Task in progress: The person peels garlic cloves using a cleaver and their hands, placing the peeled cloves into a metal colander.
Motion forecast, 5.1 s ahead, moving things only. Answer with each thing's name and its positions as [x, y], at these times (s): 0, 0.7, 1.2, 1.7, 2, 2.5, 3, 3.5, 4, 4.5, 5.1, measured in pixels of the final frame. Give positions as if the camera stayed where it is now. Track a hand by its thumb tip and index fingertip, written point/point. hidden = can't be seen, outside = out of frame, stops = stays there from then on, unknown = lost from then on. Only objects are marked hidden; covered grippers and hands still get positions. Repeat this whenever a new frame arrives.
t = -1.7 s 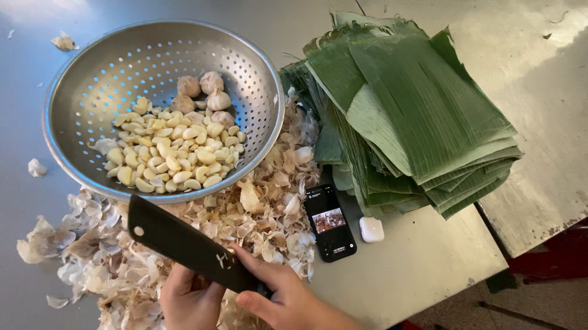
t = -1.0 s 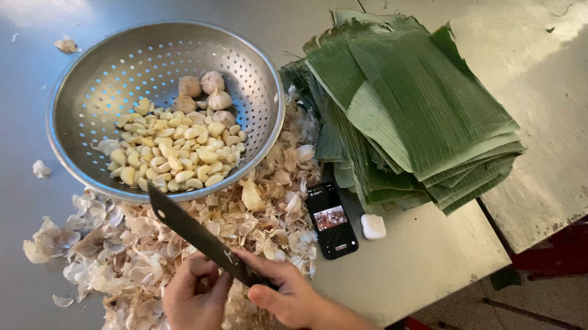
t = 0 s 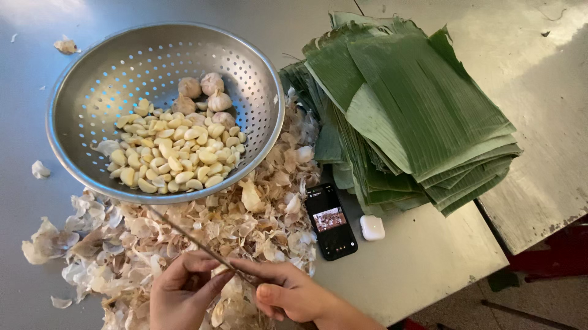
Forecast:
black cleaver: [207, 250] [219, 223] [248, 209] [242, 214] [298, 193] [190, 245] [195, 248] [202, 249] [224, 247] [226, 239] [207, 253]
garlic clove: [219, 270] [220, 268] [221, 267] [215, 252] [233, 259] [225, 255] [218, 251] [225, 256] [231, 252] [226, 260] [237, 256]
left hand: [222, 276]/[213, 269] [233, 266]/[225, 254] [229, 267]/[228, 242] [210, 262]/[218, 240] [230, 263]/[234, 251] [213, 261]/[218, 250] [213, 261]/[213, 248] [216, 263]/[211, 255] [224, 263]/[224, 244] [224, 266]/[230, 247] [234, 269]/[236, 247]
right hand: [262, 286]/[234, 262] [265, 285]/[246, 246] [271, 265]/[270, 223] [271, 271]/[277, 224] [312, 239]/[323, 210] [244, 300]/[235, 248] [253, 295]/[233, 254] [255, 296]/[237, 253] [259, 294]/[244, 247] [265, 282]/[245, 269] [256, 299]/[250, 242]

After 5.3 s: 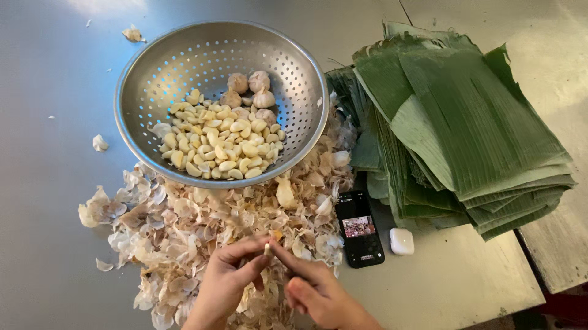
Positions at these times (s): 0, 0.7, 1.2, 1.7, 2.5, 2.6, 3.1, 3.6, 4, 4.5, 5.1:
black cleaver: [266, 244] [288, 214] [320, 200] [242, 222] [267, 218] [268, 217] [262, 225] [336, 195] [268, 225] [243, 230] [261, 222]
garlic clove: [267, 249] [225, 179] [242, 228] [247, 239] [255, 254] [254, 256] [267, 249] [264, 252] [262, 249] [261, 245] [267, 250]
left hand: [266, 258]/[272, 245] [219, 192]/[216, 179] [240, 238]/[236, 221] [249, 252]/[246, 232] [249, 260]/[250, 245] [247, 259]/[251, 244] [265, 258]/[256, 235] [263, 264]/[258, 240] [263, 255]/[262, 238] [254, 258]/[256, 241] [270, 260]/[276, 234]
right hand: [292, 279]/[276, 244] [312, 271]/[317, 229] [330, 248]/[335, 219] [284, 275]/[275, 230] [311, 259]/[289, 289] [316, 259]/[302, 301] [299, 273]/[280, 244] [346, 248]/[349, 220] [301, 278]/[307, 229] [293, 280]/[276, 230] [299, 269]/[276, 238]

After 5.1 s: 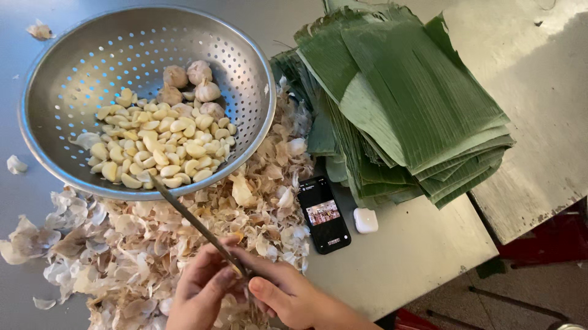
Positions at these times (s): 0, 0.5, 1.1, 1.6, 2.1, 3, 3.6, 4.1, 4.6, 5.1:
black cleaver: [207, 233] [301, 182] [347, 189] [231, 230] [188, 239] [288, 192] [229, 229] [221, 238] [237, 235] [252, 226]
garlic clove: [225, 257] [230, 261] [239, 265] [234, 263] [227, 262] [215, 259] [227, 264] [237, 268] [237, 273] [199, 271]
left hand: [229, 268]/[233, 239] [226, 265]/[228, 253] [234, 275]/[238, 248] [235, 268]/[238, 258] [218, 270]/[216, 256] [217, 269]/[213, 258] [224, 265]/[231, 252] [233, 278]/[232, 261] [234, 279]/[236, 259] [203, 273]/[208, 258]
right hand: [251, 278]/[228, 246] [319, 227]/[317, 204] [358, 213]/[340, 222] [271, 285]/[265, 241] [241, 296]/[231, 248] [300, 239]/[305, 212] [270, 291]/[264, 248] [272, 293]/[248, 263] [286, 279]/[270, 312] [276, 265]/[262, 239]

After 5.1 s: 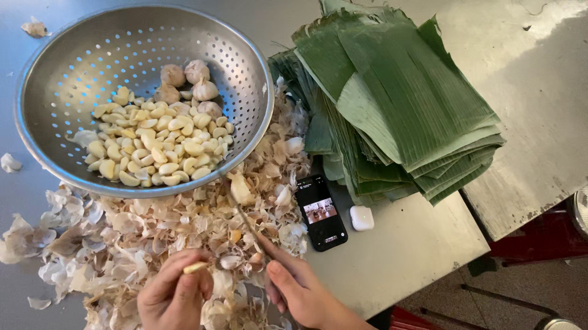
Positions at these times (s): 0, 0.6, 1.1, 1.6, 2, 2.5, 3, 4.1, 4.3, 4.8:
black cleaver: [248, 223] [217, 236] [224, 236] [228, 226] [215, 230] [271, 196] [297, 173] [247, 221] [237, 220] [212, 236]
garlic clove: [195, 268] [230, 261] hidden hidden hidden [204, 244] [224, 256] [207, 260] [217, 254] [232, 257]
left hand: [199, 270]/[203, 255] [228, 272]/[227, 259] [232, 267]/[228, 246] [224, 268]/[230, 248] [230, 265]/[231, 252] [199, 254]/[206, 239] [225, 264]/[224, 250] [210, 268]/[207, 254] [221, 268]/[212, 246] [232, 264]/[224, 250]
right hand: [272, 262]/[258, 236] [266, 284]/[245, 255] [264, 282]/[241, 255] [271, 284]/[246, 251] [258, 285]/[244, 251] [287, 243]/[291, 215] [308, 219]/[309, 198] [274, 261]/[260, 237] [268, 267]/[253, 241] [257, 287]/[239, 256]

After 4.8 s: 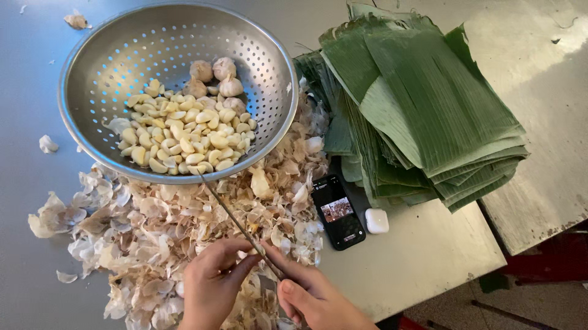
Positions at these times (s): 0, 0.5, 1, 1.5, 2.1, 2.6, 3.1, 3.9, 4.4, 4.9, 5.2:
black cleaver: [241, 227] [258, 225] [249, 219] [238, 230] [261, 221] [261, 217] [266, 220] [273, 204] [253, 218] [263, 212] [257, 228]
garlic clove: [255, 250] [251, 262] [248, 247] [245, 254] [252, 263] hidden hidden hidden hidden hidden hidden
garlic clove: hidden hidden hidden hidden hidden hidden [245, 242] [246, 245] [249, 245] [225, 246] [245, 240]
left hand: [255, 257]/[248, 243] [252, 266]/[247, 254] [252, 254]/[251, 239] [250, 257]/[246, 249] [244, 264]/[247, 262] [189, 159]/[174, 131] [247, 253]/[251, 222] [248, 251]/[247, 235] [250, 255]/[245, 238] [226, 254]/[220, 242] [244, 247]/[239, 233]
right hand: [284, 280]/[264, 249] [308, 263]/[292, 298] [293, 274]/[269, 249] [281, 289]/[266, 253] [304, 280]/[277, 293] [289, 259]/[265, 255] [297, 273]/[270, 242] [303, 252]/[283, 272] [287, 276]/[266, 242] [287, 261]/[273, 234] [284, 276]/[274, 235]

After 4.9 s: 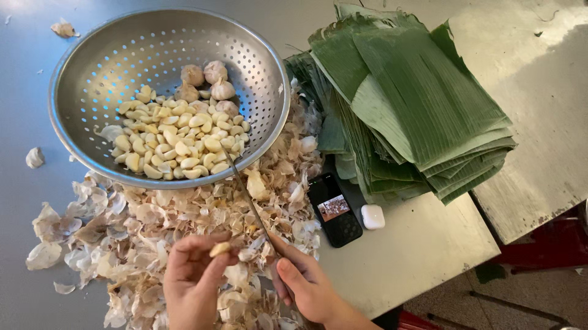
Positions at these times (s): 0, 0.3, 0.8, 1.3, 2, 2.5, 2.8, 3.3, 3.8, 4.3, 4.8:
black cleaver: [255, 213] [249, 228] [235, 227] [240, 226] [300, 184] [309, 219] [275, 238] [277, 220] [248, 222] [250, 240] [250, 240]
garlic clove: [220, 248] [239, 241] [240, 246] [242, 251] [225, 255] [217, 222] hidden hidden hidden hidden hidden
whole garlic bulb: [227, 108] [227, 108] [227, 108] [227, 108] [227, 108] [227, 108] [227, 108] hidden hidden hidden [221, 235]
left hand: [221, 257]/[214, 245] [238, 248]/[233, 235] [247, 260]/[242, 245] [239, 262]/[235, 242] [235, 252]/[233, 246] [219, 232]/[216, 217] [183, 143]/[180, 139] [232, 120]/[234, 103] [240, 118]/[227, 102] [212, 77]/[216, 61] [219, 221]/[233, 217]
right hand: [282, 259]/[267, 234] [278, 274]/[267, 235] [276, 279]/[260, 246] [278, 274]/[261, 244] [318, 232]/[319, 203] [330, 266]/[321, 234] [301, 277]/[288, 247] [304, 280]/[275, 266] [295, 263]/[295, 257] [311, 243]/[320, 214] [322, 250]/[345, 212]

